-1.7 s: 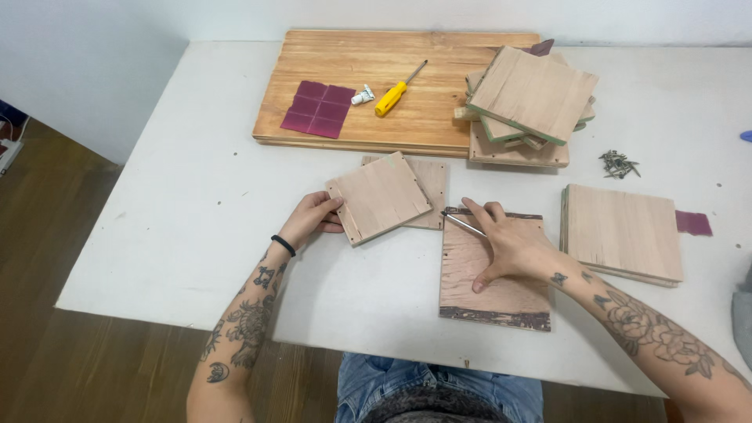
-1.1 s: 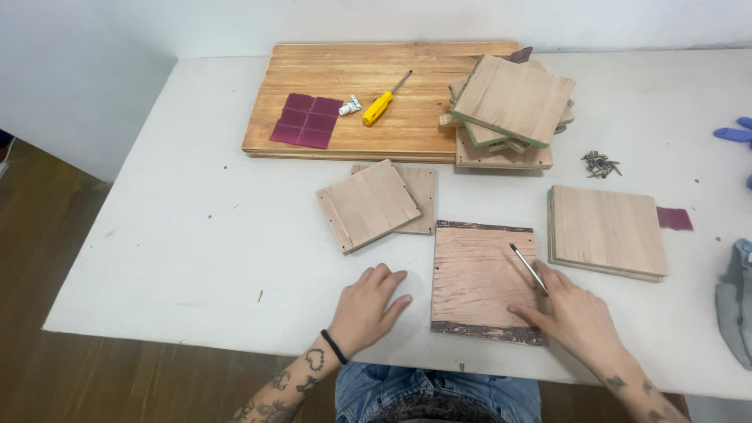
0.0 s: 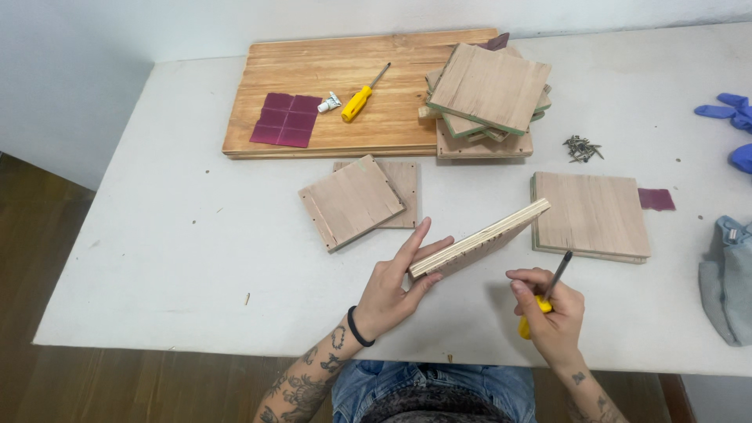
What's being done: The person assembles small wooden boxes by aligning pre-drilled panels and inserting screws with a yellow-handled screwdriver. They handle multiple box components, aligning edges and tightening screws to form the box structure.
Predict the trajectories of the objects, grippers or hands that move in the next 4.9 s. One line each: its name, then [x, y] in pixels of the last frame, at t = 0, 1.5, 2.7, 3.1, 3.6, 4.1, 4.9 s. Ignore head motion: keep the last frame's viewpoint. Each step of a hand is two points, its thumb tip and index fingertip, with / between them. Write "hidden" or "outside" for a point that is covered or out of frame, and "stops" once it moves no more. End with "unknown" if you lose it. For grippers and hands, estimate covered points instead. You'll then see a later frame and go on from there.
plywood panel with dark edge strips: [479, 243] [476, 247] [493, 238] [474, 252] [484, 222] [474, 211] [461, 236]
drilled plywood panel with green marks: [351, 202] [351, 202] [348, 218] [353, 197] [355, 192] [350, 194] [378, 214]
yellow-handled screwdriver: [544, 301] [538, 249] [534, 212] [515, 216] [563, 193] [550, 194] [514, 216]
left hand: [439, 274]/[427, 221] [308, 200]/[283, 185] [327, 213]/[330, 215] [330, 197]/[346, 190] [334, 196]/[353, 186] [327, 200]/[344, 188] [353, 209]/[370, 199]
right hand: [518, 284]/[512, 277] [521, 228]/[510, 216] [492, 240]/[506, 212] [476, 241]/[481, 210] [525, 196]/[526, 179] [518, 178]/[515, 172] [497, 199]/[492, 193]

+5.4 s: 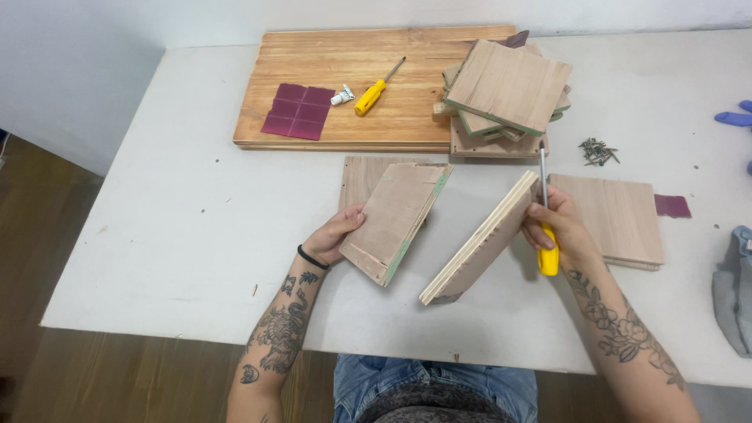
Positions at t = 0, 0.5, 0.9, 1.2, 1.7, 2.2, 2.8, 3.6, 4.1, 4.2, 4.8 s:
plywood panel with dark edge strips: [479, 241] [508, 251] [504, 258] [502, 264] [507, 269] [506, 269] [510, 270] stops
drilled plywood panel with green marks: [396, 222] [401, 229] [414, 183] [438, 197] [486, 211] [484, 204] [488, 197] [490, 199] stops
yellow-handled screwdriver: [546, 220] [570, 227] [568, 245] [572, 248] [580, 244] [585, 249] [595, 255] [596, 259] stops
left hand: [369, 213]/[389, 202] [369, 223]/[392, 213] [381, 208]/[376, 196] [403, 215]/[409, 202] [467, 227]/[459, 215] [437, 216]/[427, 210] [404, 248]/[443, 202] [437, 238]/[447, 202] [436, 242]/[450, 209] stops
right hand: [528, 206]/[524, 199] [529, 253]/[525, 221] [524, 268]/[521, 237] [536, 246]/[549, 180] [536, 235]/[529, 211] [546, 234]/[539, 218] [553, 244]/[551, 227] [554, 250]/[552, 233] stops

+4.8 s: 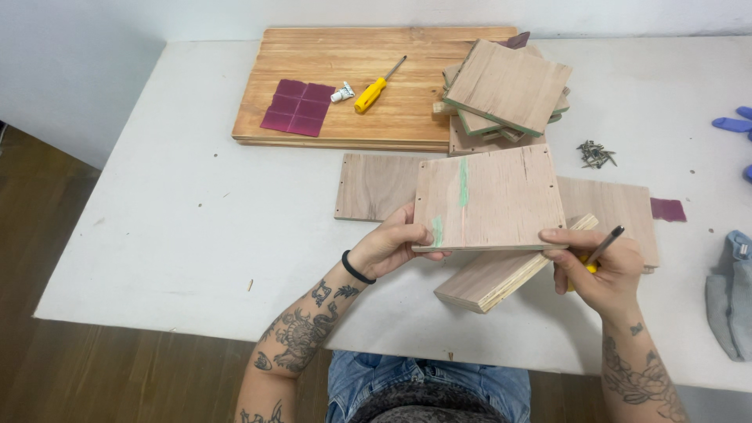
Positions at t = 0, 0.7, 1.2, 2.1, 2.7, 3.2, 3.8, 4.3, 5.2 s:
plywood panel with dark edge strips: [505, 271] [491, 264] [492, 268] [495, 268] [485, 278] [488, 275] [495, 264] [493, 263] [503, 252]
drilled plywood panel with green marks: [489, 200] [485, 206] [486, 215] [498, 215] [500, 210] [503, 216] [496, 217] [500, 202] [488, 170]
yellow-handled screwdriver: [590, 262] [566, 242] [568, 245] [576, 246] [579, 250] [586, 244] [573, 245] [565, 249] [558, 254]
left hand: [431, 242]/[448, 207] [421, 236]/[444, 217] [408, 206]/[441, 218] [438, 234]/[433, 230] [432, 252]/[434, 253] [441, 250]/[442, 241] [447, 236]/[438, 220] [468, 226]/[477, 209] [462, 194]/[455, 186]
right hand: [550, 251]/[548, 235] [541, 236]/[532, 210] [545, 238]/[536, 213] [550, 239]/[548, 214] [539, 250]/[556, 232] [541, 244]/[557, 229] [543, 231]/[546, 204] [534, 230]/[537, 208] [500, 260]/[512, 230]

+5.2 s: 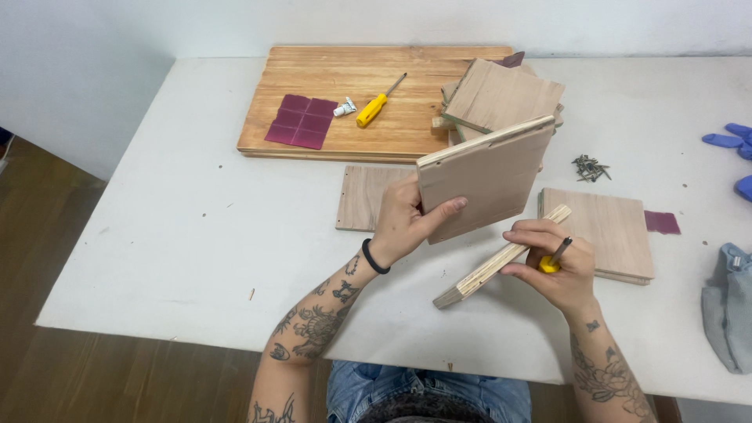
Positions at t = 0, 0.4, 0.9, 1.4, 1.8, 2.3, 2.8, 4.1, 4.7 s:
plywood panel with dark edge strips: [499, 260] [499, 265] [497, 265] [494, 260] [498, 257] [503, 250] [500, 257] [509, 260] [475, 262]
drilled plywood panel with green marks: [484, 180] [440, 176] [431, 199] [454, 209] [452, 214] [453, 222] [444, 195] [443, 247] [416, 226]
yellow-handled screwdriver: [552, 261] [556, 265] [555, 265] [551, 261] [549, 270] [526, 283] [533, 276] [556, 257] [544, 242]
left hand: [459, 202]/[452, 196] [414, 168]/[416, 176] [407, 178]/[434, 187] [439, 199]/[458, 216] [436, 191]/[452, 205] [438, 194]/[454, 206] [414, 177]/[433, 179] [427, 202]/[450, 211] [404, 188]/[418, 193]
right hand: [497, 267]/[508, 238] [501, 271]/[512, 243] [503, 271]/[513, 244] [504, 267]/[512, 238] [499, 266]/[504, 232] [482, 274]/[480, 236] [497, 276]/[529, 209] [506, 283]/[536, 211] [525, 222]/[521, 215]

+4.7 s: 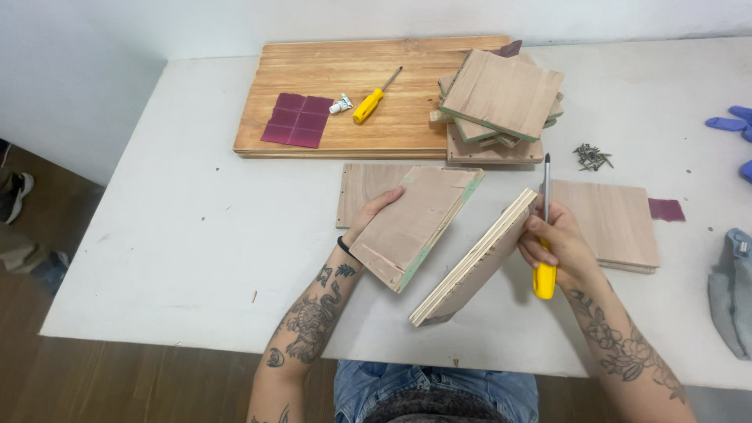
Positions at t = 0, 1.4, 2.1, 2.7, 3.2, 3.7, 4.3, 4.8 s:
plywood panel with dark edge strips: [476, 261] [480, 270] [501, 269] [514, 277] [514, 271] stops
drilled plywood panel with green marks: [416, 226] [434, 235] [448, 230] [471, 213] [471, 217] stops
yellow-handled screwdriver: [545, 239] [528, 243] [550, 236] [561, 238] stops
left hand: [402, 188]/[417, 192] [422, 194]/[425, 211] [438, 189]/[437, 204] [476, 179]/[466, 188] [470, 183]/[464, 194] [468, 176]/[462, 190] stops
right hand: [526, 220]/[521, 211] [517, 227]/[505, 221] [539, 227]/[527, 213] [555, 223]/[543, 209] stops

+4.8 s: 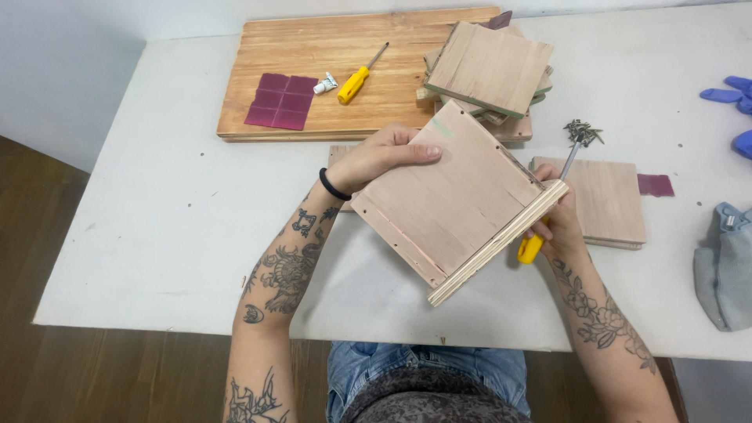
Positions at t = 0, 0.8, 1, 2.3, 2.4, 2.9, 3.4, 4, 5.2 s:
plywood panel with dark edge strips: [498, 243] [495, 246] [495, 244] [497, 247] [498, 248] [500, 245] [494, 243] [521, 196] [495, 196]
drilled plywood panel with green marks: [447, 193] [448, 193] [448, 193] [448, 195] [448, 195] [448, 193] [444, 190] [419, 160] [406, 160]
yellow-handled screwdriver: [546, 213] [547, 214] [547, 214] [546, 214] [545, 215] [545, 216] [548, 208] [525, 217] [535, 220]
left hand: [447, 153]/[442, 166] [446, 154]/[444, 166] [446, 154]/[443, 166] [447, 156]/[443, 169] [446, 158]/[444, 169] [449, 158]/[445, 170] [441, 150]/[443, 163] [407, 120]/[413, 132] [383, 119]/[392, 128]
right hand: [540, 201]/[532, 183] [541, 203]/[531, 185] [540, 204]/[531, 184] [540, 202]/[530, 187] [541, 202]/[532, 186] [545, 200]/[532, 186] [541, 203]/[528, 182] [526, 189]/[498, 190] [551, 175]/[521, 163]

